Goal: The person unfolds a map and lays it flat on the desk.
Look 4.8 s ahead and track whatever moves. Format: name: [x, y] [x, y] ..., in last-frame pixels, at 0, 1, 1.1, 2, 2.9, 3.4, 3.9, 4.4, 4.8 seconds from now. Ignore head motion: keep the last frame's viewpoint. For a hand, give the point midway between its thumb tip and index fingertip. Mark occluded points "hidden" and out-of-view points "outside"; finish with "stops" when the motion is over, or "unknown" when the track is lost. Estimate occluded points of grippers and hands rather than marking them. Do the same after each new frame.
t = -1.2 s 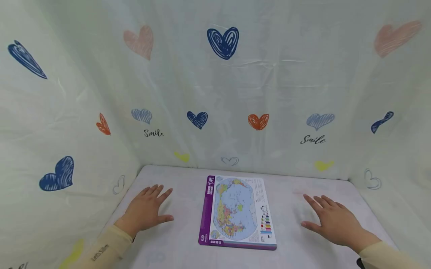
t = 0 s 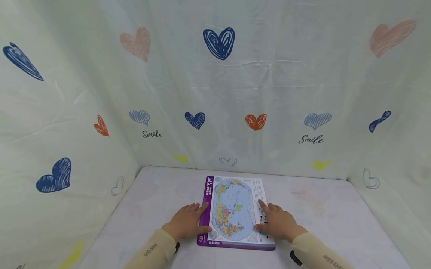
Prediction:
left hand: [206, 220] [204, 213] [204, 213] [206, 216] [205, 216] [205, 216] [204, 215] [200, 216] [197, 216]
right hand: [256, 217] [255, 219] [255, 219] [259, 214] [261, 214] [264, 213] [267, 212] [269, 211] [273, 211]

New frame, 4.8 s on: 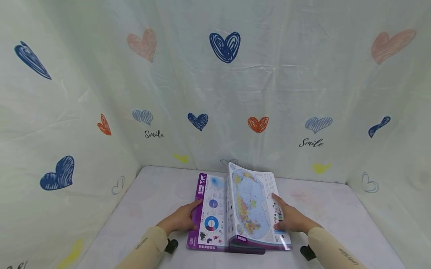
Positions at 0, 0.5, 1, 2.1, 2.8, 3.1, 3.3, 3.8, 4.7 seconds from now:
folding world map with purple border: [240, 209] [239, 209] [240, 208] [241, 208] [242, 209] [242, 211] [244, 212] [243, 216] [242, 218]
left hand: [197, 217] [191, 217] [186, 216] [175, 218] [163, 218] [158, 218] [154, 218] [149, 218] [147, 218]
right hand: [273, 213] [277, 213] [283, 213] [292, 213] [303, 215] [310, 218] [315, 221] [323, 226] [326, 230]

